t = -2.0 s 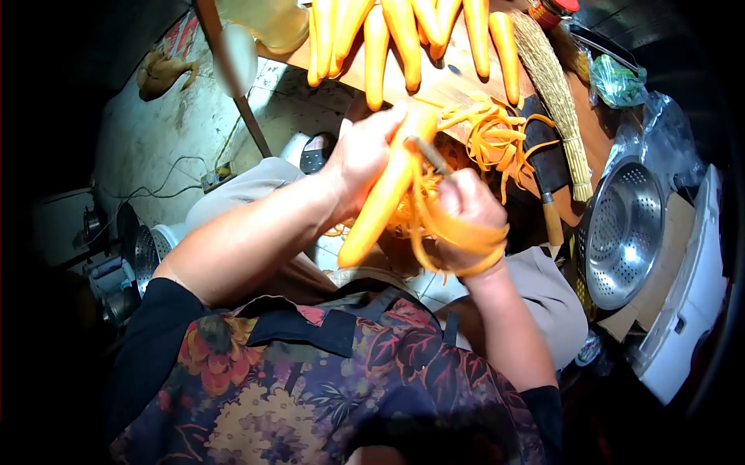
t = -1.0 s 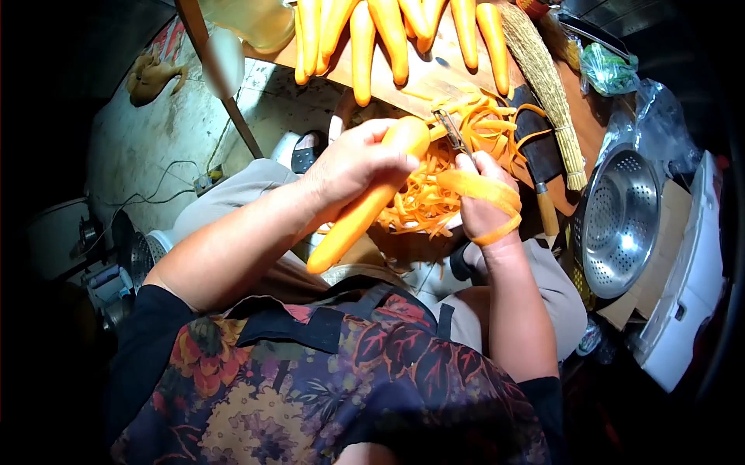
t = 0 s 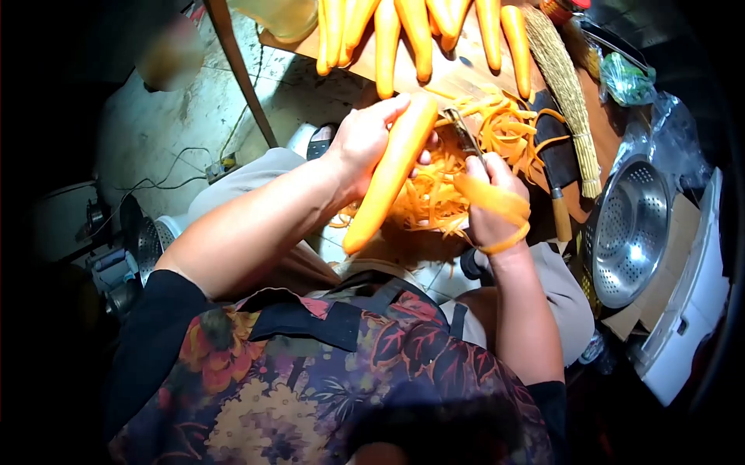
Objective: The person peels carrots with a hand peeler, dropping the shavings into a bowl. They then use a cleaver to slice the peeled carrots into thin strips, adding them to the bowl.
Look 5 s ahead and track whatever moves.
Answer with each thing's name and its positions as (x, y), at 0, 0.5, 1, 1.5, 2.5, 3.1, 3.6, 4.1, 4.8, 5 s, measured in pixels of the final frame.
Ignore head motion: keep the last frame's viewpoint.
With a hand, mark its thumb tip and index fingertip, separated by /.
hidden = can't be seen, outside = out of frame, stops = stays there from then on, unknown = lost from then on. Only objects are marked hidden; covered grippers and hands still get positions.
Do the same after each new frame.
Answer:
metal hand peeler: (462, 133) (448, 138) (407, 175) (472, 124) (463, 133) (380, 209) (482, 127) (432, 146) (387, 189) (375, 209)
long orange carrot: (391, 174) (397, 183) (385, 139) (403, 193) (392, 187) (393, 138) (411, 198) (403, 185) (390, 138) (395, 135)
left hand: (401, 93)/(428, 120) (411, 95)/(432, 121) (383, 71)/(411, 90) (447, 127)/(457, 138) (425, 144)/(431, 142) (389, 71)/(416, 90) (428, 119)/(446, 151) (407, 99)/(432, 130) (382, 73)/(412, 96) (388, 74)/(418, 99)
right hand: (468, 167)/(472, 177) (452, 176)/(457, 181) (424, 197)/(430, 193) (482, 161)/(479, 153) (473, 180)/(465, 172) (408, 224)/(419, 226) (490, 168)/(485, 165) (456, 186)/(452, 179) (420, 212)/(423, 206) (418, 222)/(422, 215)

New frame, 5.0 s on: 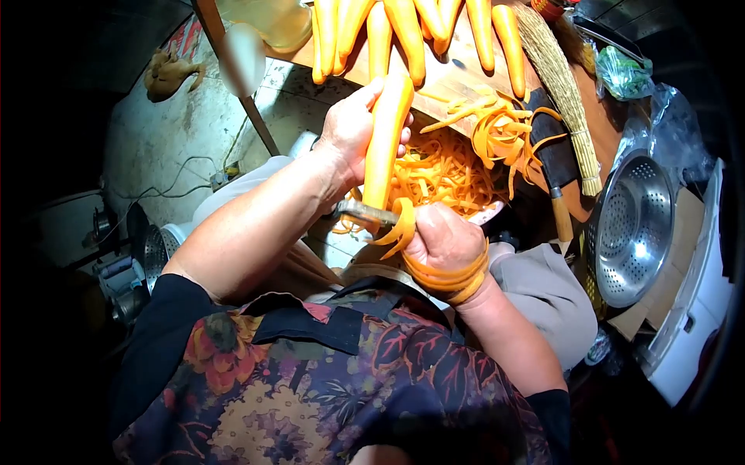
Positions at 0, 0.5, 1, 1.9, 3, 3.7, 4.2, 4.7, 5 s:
metal hand peeler: (367, 213) (460, 129) (418, 160) (466, 144) (477, 145) (425, 181) (417, 199) (417, 197) (410, 202)
long orange carrot: (387, 139) (394, 179) (395, 176) (394, 159) (404, 203) (396, 16) (446, 4) stops
left hand: (377, 80)/(408, 103) (397, 104)/(429, 132) (396, 98)/(421, 128) (401, 85)/(435, 113) (429, 129)/(456, 165) (418, 10)/outside outside (498, 20)/outside (497, 24)/outside
right hand: (410, 225)/(414, 218) (470, 166)/(472, 175) (439, 194)/(446, 193) (467, 166)/(473, 174) (480, 166)/(484, 170) (441, 200)/(436, 192) (440, 223)/(446, 217) (439, 218)/(447, 214) (434, 234)/(434, 227)

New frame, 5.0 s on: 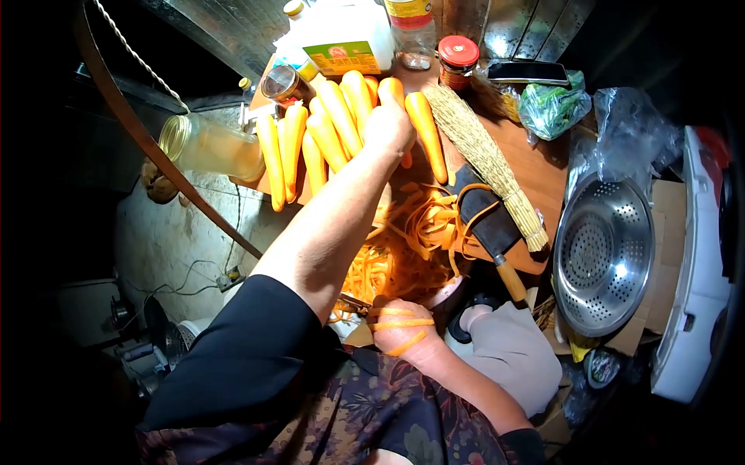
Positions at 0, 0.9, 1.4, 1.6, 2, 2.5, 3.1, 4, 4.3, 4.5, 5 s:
metal hand peeler: (356, 305) (346, 286) (360, 304) (365, 310) (354, 267) (322, 310) (322, 311) (321, 311) (389, 244) (392, 246) (360, 264)
thick orange carrot: (396, 119) (280, 233) (291, 220) (295, 226) (320, 230) (344, 237) (344, 239) (336, 261) (352, 296) (348, 296) (348, 284)
left hand: (408, 118)/(382, 96) (238, 209)/(282, 212) (248, 196)/(281, 198) (251, 196)/(284, 199) (278, 197)/(304, 193) (310, 206)/(335, 209) (310, 209)/(337, 215) (308, 228)/(335, 234) (338, 259)/(361, 265) (332, 257)/(361, 258) (326, 237)/(351, 251)
right hand: (378, 326)/(380, 320) (361, 306)/(375, 307) (383, 319)/(392, 313) (379, 314)/(391, 311) (366, 292)/(374, 291) (343, 325)/(343, 316) (341, 327)/(343, 322) (343, 323)/(347, 317) (400, 270)/(408, 273) (404, 273)/(410, 273) (370, 291)/(375, 289)

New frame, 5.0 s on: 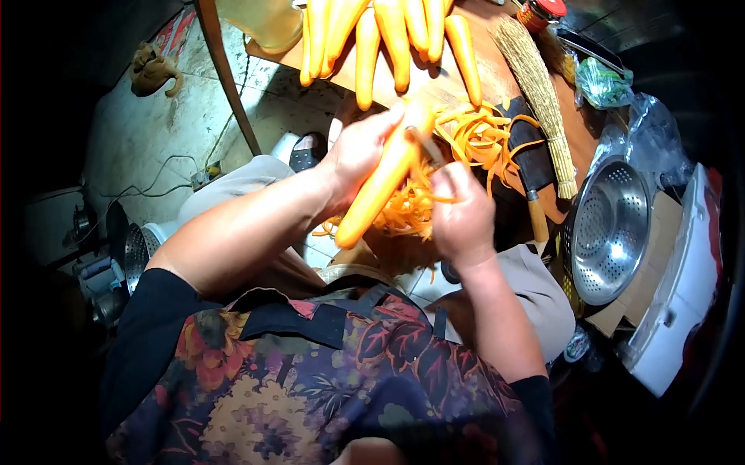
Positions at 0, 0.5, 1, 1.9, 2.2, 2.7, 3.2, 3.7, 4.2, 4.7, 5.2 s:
metal hand peeler: (427, 146) (386, 179) (466, 133) (446, 135) (364, 198) (445, 134) (448, 133) (367, 198) (448, 137) (421, 147) (366, 192)
thick orange carrot: (387, 177) (369, 146) (395, 200) (381, 179) (372, 141) (380, 172) (390, 196) (373, 150) (385, 184) (382, 182) (373, 155)
left hand: (394, 106)/(414, 132) (364, 80)/(394, 99) (415, 126)/(439, 153) (391, 104)/(425, 132) (364, 79)/(391, 96) (388, 97)/(420, 124) (419, 129)/(431, 146) (367, 80)/(394, 101) (401, 114)/(423, 138) (396, 105)/(415, 127) (367, 86)/(393, 104)
right hand: (434, 181)/(437, 181) (405, 205)/(410, 205) (468, 165)/(467, 172) (449, 171)/(453, 177) (388, 221)/(395, 212) (445, 174)/(449, 173) (451, 173)/(455, 178) (390, 218)/(403, 216) (458, 174)/(457, 171) (430, 188)/(428, 187) (397, 213)/(401, 210)

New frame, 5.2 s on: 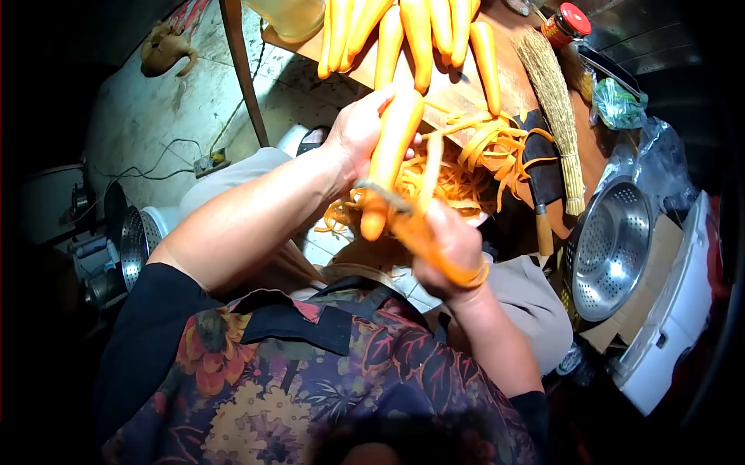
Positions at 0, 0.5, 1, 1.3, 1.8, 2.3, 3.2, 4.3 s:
metal hand peeler: (384, 195) (462, 141) (457, 148) (449, 144) (459, 141) (373, 206) (402, 185) (455, 148)
thick orange carrot: (391, 157) (394, 192) (396, 199) (387, 178) (395, 205) (386, 148) (395, 176) (389, 198)
left hand: (391, 85)/(416, 107) (414, 117)/(438, 144) (426, 121)/(439, 147) (400, 96)/(428, 122) (430, 125)/(441, 156) (385, 77)/(409, 104) (405, 93)/(428, 119) (401, 116)/(430, 147)
right hand: (414, 220)/(418, 217) (466, 181)/(466, 174) (457, 189)/(459, 189) (456, 188)/(454, 180) (464, 182)/(466, 182) (400, 233)/(411, 230) (426, 217)/(429, 213) (459, 192)/(461, 192)

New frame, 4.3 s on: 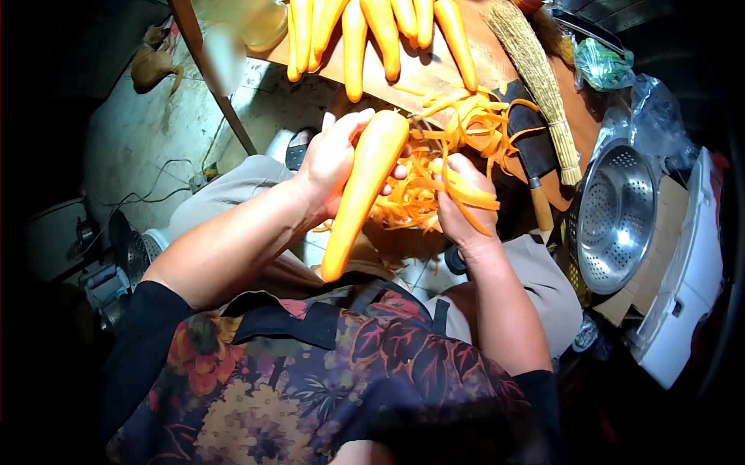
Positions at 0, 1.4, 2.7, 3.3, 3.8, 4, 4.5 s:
metal hand peeler: (428, 130) (356, 193) (389, 208) (395, 214) (392, 206) (388, 190) (408, 153)
thick orange carrot: (364, 189) (365, 151) (463, 43) (485, 42) stops
tapered orange carrot: (456, 42) (456, 42) hidden (465, 46) (468, 42) (430, 38) (332, 119)
left hand: (364, 106)/(400, 132) (358, 79)/(384, 102) (479, 14)/outside (476, 29)/(454, 3) (478, 30)/outside (449, 22)/outside (319, 53)/(352, 66)
right hand: (439, 175)/(441, 175) (394, 212)/(401, 207) (414, 229)/(412, 225) (419, 233)/(414, 230) (415, 230)/(414, 226) (414, 213)/(421, 211) (426, 184)/(434, 186)

